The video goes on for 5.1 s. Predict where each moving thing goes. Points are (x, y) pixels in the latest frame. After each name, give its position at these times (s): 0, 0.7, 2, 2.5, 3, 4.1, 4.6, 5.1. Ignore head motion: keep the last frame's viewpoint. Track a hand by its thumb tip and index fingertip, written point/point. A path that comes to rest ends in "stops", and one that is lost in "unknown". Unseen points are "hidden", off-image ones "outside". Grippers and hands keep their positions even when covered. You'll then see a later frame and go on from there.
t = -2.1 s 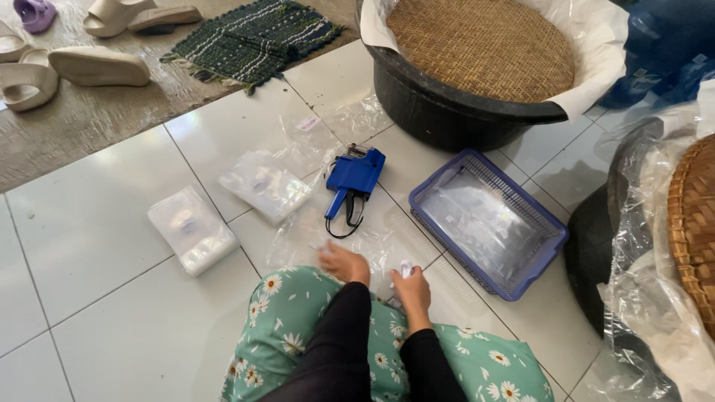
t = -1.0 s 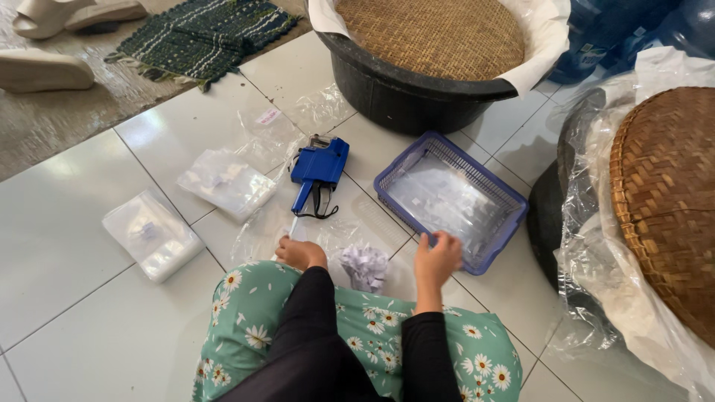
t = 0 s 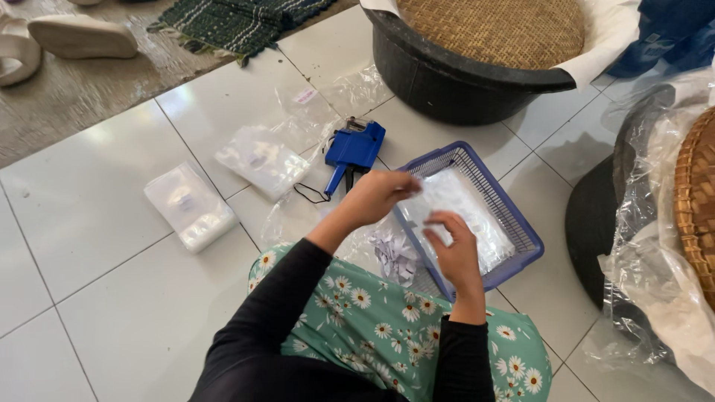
thin bunch of labelled clear plastic bags: (430, 212) (477, 225) (436, 209) (432, 197) (439, 189) (430, 185) (401, 166) (400, 194)
left hand: (410, 196)/(416, 180) (331, 204)/(323, 205) (424, 202)/(429, 193) (417, 187)/(428, 180) (419, 181)/(444, 181) (409, 177)/(435, 176) (387, 165)/(408, 157) (389, 179)/(399, 173)
right hand: (427, 234)/(437, 219) (500, 232)/(501, 228) (469, 225)/(464, 216) (428, 243)/(425, 241) (436, 230)/(470, 235) (458, 222)/(482, 195) (437, 230)/(474, 236) (492, 223)/(496, 213)

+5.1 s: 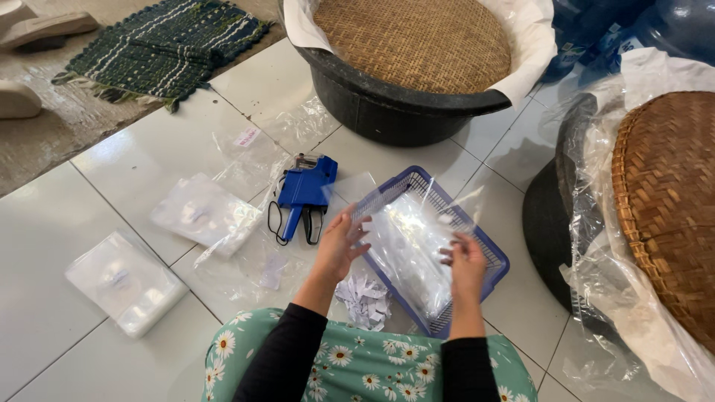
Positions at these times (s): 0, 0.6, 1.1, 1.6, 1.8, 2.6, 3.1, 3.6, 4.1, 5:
thin bunch of labelled clear plastic bags: (360, 227) (388, 230) (366, 219) (331, 209) (334, 215) (338, 217) (346, 220) (386, 235) (405, 242) (402, 274)
left hand: (347, 214)/(356, 204) (367, 215)/(382, 206) (358, 216)/(363, 199) (321, 211)/(324, 194) (327, 216)/(332, 204) (333, 219)/(339, 207) (340, 220)/(344, 209) (372, 229)/(385, 218) (377, 228)/(392, 220) (401, 261)/(412, 246)
right hand: (455, 241)/(457, 230) (438, 252)/(441, 231) (427, 245)/(428, 232) (410, 251)/(430, 233) (423, 258)/(438, 236) (401, 275)/(448, 248) (410, 275)/(448, 249) (477, 242)/(473, 232) (448, 247)/(447, 233) (439, 235)/(462, 209)

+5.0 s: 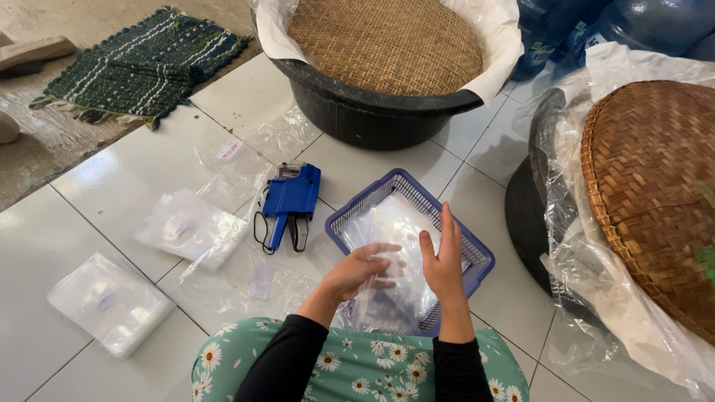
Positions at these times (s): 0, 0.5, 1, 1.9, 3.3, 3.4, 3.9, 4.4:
thin bunch of labelled clear plastic bags: (389, 275) (387, 285) (355, 220) (395, 268) (337, 228) (356, 240) (372, 237) (366, 228)
left hand: (387, 262)/(398, 247) (394, 277)/(407, 267) (357, 224)/(355, 202) (393, 265)/(407, 247) (340, 235)/(339, 222) (356, 244)/(356, 228) (351, 235)/(367, 227) (364, 237)/(370, 226)
right hand: (422, 233)/(443, 207) (424, 237)/(410, 227) (430, 251)/(395, 251) (483, 228)/(476, 228) (432, 243)/(431, 234) (451, 240)/(452, 227) (394, 268)/(400, 244) (411, 255)/(434, 234)

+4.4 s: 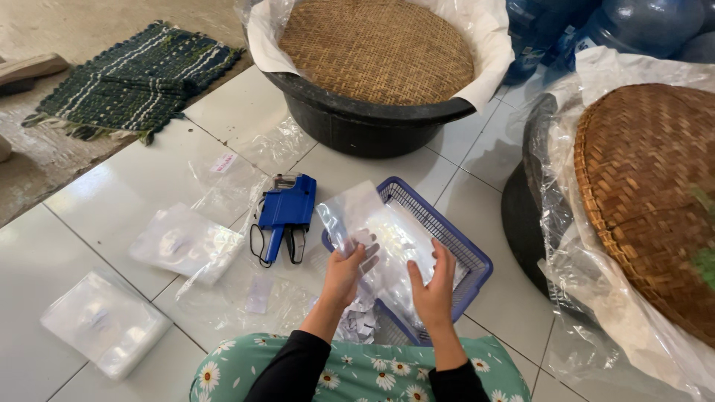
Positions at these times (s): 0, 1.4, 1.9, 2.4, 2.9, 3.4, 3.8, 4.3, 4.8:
thin bunch of labelled clear plastic bags: (363, 237) (322, 233) (320, 234) (337, 240) (359, 238) (341, 226) (377, 239) (333, 222) (338, 223)
left hand: (362, 246)/(367, 234) (327, 243)/(327, 234) (325, 240)/(325, 231) (338, 243)/(339, 236) (366, 244)/(365, 232) (349, 242)/(345, 226) (383, 256)/(382, 236) (350, 242)/(350, 230) (350, 238)/(349, 227)
right hand: (409, 263)/(431, 241) (389, 283)/(424, 248) (383, 290)/(405, 256) (433, 247)/(442, 243) (404, 264)/(410, 253) (431, 251)/(419, 249) (435, 252)/(392, 249) (399, 254)/(440, 243) (406, 271)/(441, 248)

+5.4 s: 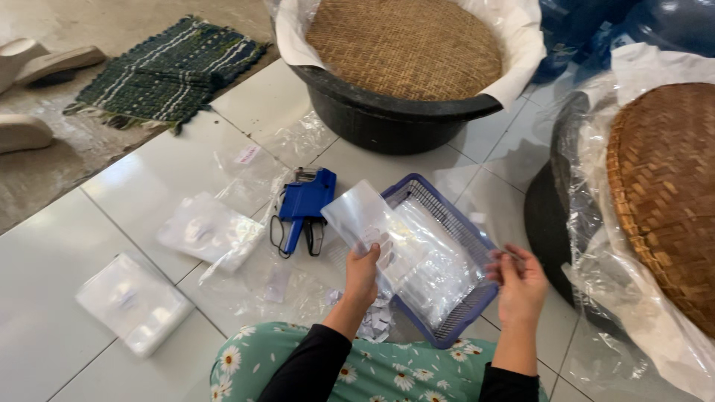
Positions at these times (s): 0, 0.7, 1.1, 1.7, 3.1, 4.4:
thin bunch of labelled clear plastic bags: (370, 229) (375, 234) (329, 223) (344, 224) (414, 306) (382, 240)
left hand: (378, 245)/(379, 233) (380, 247)/(380, 238) (336, 231)/(331, 223) (354, 236)/(350, 227) (412, 316)/(414, 305) (370, 246)/(385, 243)
right hand: (505, 257)/(506, 248) (439, 255)/(439, 243) (401, 283)/(438, 246) (410, 287)/(434, 272) (428, 258)/(427, 252) (383, 267)/(389, 238)

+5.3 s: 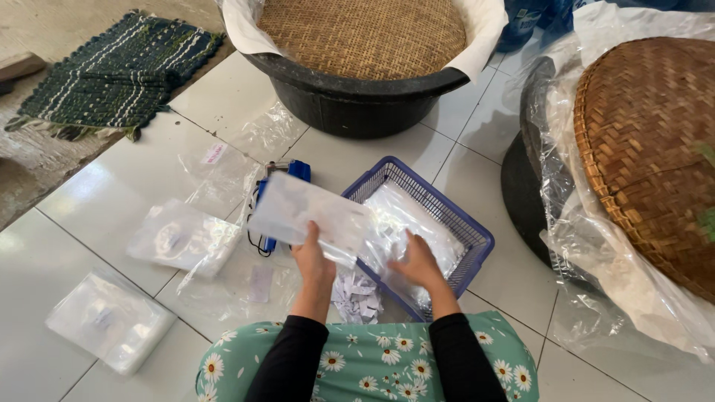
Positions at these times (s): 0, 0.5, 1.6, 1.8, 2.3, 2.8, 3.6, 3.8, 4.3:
thin bunch of labelled clear plastic bags: (309, 218) (318, 222) (368, 228) (350, 223) (339, 220) (338, 223) (350, 224) (351, 220) (377, 231)
left hand: (315, 222)/(310, 214) (320, 225)/(316, 216) (364, 233)/(370, 225) (349, 229)/(353, 222) (340, 228)/(340, 219) (338, 229)/(339, 221) (343, 228)/(355, 224) (346, 226)/(354, 222) (373, 236)/(380, 231)
right hand: (387, 264)/(406, 228) (383, 246)/(389, 245) (406, 233)/(414, 214) (412, 240)/(424, 213) (411, 281)/(386, 259) (392, 266)/(395, 266) (382, 254)/(372, 238) (372, 257)/(364, 245) (413, 227)/(419, 210)

